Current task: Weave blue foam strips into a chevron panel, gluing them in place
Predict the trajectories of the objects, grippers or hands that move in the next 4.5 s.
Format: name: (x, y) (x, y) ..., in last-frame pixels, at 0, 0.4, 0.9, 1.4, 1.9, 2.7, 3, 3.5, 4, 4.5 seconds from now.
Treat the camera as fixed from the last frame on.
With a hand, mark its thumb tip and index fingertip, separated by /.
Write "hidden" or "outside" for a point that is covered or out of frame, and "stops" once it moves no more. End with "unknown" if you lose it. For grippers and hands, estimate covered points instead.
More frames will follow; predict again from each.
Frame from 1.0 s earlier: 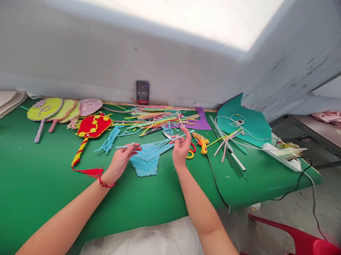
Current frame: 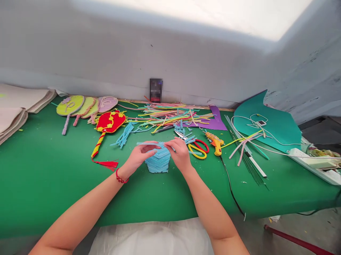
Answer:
blue chevron panel: (158, 158) (157, 157) (160, 155) (158, 153) (156, 148) (154, 149) (154, 149) (155, 148) (156, 152) (160, 153)
long light blue strip: (161, 144) (173, 143) (173, 143) (175, 140) (175, 140) (174, 156) (177, 158) (179, 157) (179, 159) (181, 163)
left hand: (156, 151)/(157, 145) (149, 148)/(147, 146) (152, 143)/(155, 140) (152, 146)/(155, 140) (147, 140)/(154, 139) (152, 145)/(155, 142) (152, 145)/(156, 141) (152, 145)/(155, 141) (149, 143)/(155, 144) (160, 157)/(160, 142)
right hand: (167, 145)/(164, 145) (172, 143)/(171, 145) (173, 143)/(171, 145) (174, 141)/(174, 143) (174, 138)/(175, 140) (160, 152)/(159, 155) (162, 154)/(161, 157) (163, 154)/(163, 158) (163, 156)/(163, 159) (164, 157)/(164, 159)

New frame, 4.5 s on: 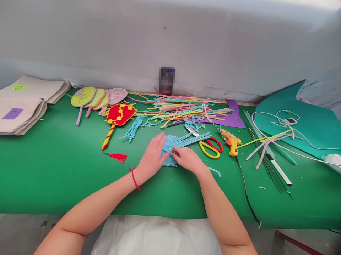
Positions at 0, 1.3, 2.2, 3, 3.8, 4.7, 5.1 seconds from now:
long light blue strip: (190, 161) (184, 156) (187, 154) (198, 169) (197, 170) stops
left hand: (169, 154)/(169, 138) (163, 152)/(156, 135) (162, 158)/(158, 142) (166, 167)/(165, 152) (168, 170)/(161, 151) stops
right hand: (173, 154)/(172, 156) (178, 154)/(178, 157) (179, 150)/(181, 153) (172, 158)/(174, 162) stops

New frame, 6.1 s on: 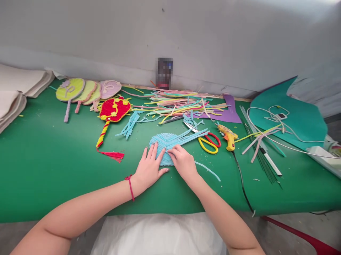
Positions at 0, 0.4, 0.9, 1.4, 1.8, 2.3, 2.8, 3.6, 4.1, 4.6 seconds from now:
long light blue strip: (197, 162) (194, 145) (187, 144) (188, 142) stops
yellow hot glue gun: (229, 137) (229, 137) (229, 137) (229, 137) (229, 137) (229, 137) (229, 137) (228, 136) (230, 133) (231, 121)
right hand: (171, 153)/(168, 153) (170, 150)/(169, 154) (178, 148)/(175, 150) (182, 146)/(180, 148) (182, 145)/(180, 148) (174, 148)/(173, 150) (174, 148)/(173, 149) (233, 131)/(235, 132) (232, 135)/(234, 139) (220, 127)/(234, 130)

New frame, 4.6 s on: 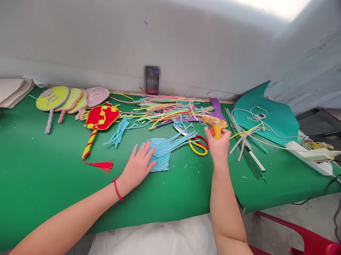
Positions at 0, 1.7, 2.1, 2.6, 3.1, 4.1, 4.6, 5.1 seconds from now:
blue chevron panel: (158, 154) (158, 154) (158, 156) (161, 162) (149, 138) stops
long light blue strip: (176, 145) (147, 140) (148, 140) (148, 140) hidden hidden hidden hidden
yellow hot glue gun: (215, 124) (197, 126) (196, 126) (189, 127) (184, 132) (166, 142) stops
left hand: (155, 161)/(155, 151) (139, 142)/(139, 140) (150, 150)/(143, 147) (156, 152)/(156, 155) (141, 141)/(143, 135) (144, 143)/(144, 137) stops
right hand: (206, 129)/(220, 131) (192, 131)/(198, 132) (190, 131)/(197, 132) (182, 135)/(193, 133) (177, 141)/(189, 135) (167, 151)/(172, 142) stops

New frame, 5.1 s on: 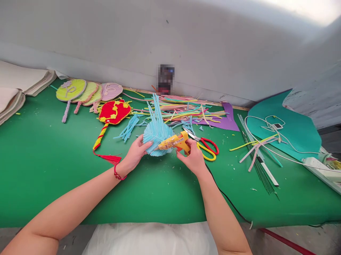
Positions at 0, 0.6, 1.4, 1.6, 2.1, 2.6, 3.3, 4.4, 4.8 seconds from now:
blue chevron panel: (158, 138) (157, 138) (158, 138) (158, 138) (158, 138) (159, 138) (159, 139) (163, 143) (164, 143)
yellow hot glue gun: (177, 142) (179, 141) (185, 139) (185, 138) (188, 136) (190, 136) (194, 134) (198, 133) (198, 132)
right hand: (177, 151)/(183, 143) (178, 151)/(185, 142) (183, 148)/(190, 141) (184, 147)/(191, 141) (186, 146)/(193, 140) (188, 145)/(196, 139) (191, 144)/(198, 138) (193, 143)/(200, 138) (194, 143)/(201, 137)

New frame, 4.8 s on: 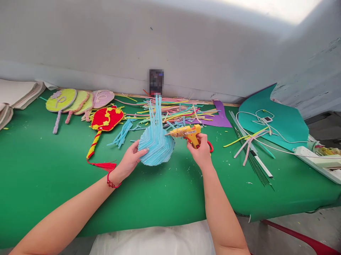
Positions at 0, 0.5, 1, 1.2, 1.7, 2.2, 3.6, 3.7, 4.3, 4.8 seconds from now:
blue chevron panel: (157, 146) (158, 147) (159, 148) (159, 149) (159, 179) (160, 168) (156, 159) stops
long light blue strip: hidden hidden hidden hidden (152, 142) (152, 142) (172, 149) (174, 151) (183, 149) (182, 150)
yellow hot glue gun: (189, 132) (190, 132) (191, 132) (191, 131) (218, 132) (215, 134) (216, 138) stops
left hand: (149, 149)/(149, 141) (150, 150)/(150, 142) (151, 151)/(151, 143) (151, 151)/(152, 143) (155, 170)/(153, 167) (152, 154)/(153, 153) (145, 148)/(145, 149) (148, 155)/(148, 156) (156, 178)/(158, 160) (155, 179)/(153, 160)
right hand: (187, 143)/(194, 137) (188, 142)/(195, 137) (189, 141)/(196, 136) (188, 141)/(195, 136) (211, 137)/(221, 137) (208, 138)/(218, 139) (190, 138)/(184, 137) (183, 143)/(176, 141) (173, 151)/(172, 154) (173, 152)/(172, 154)

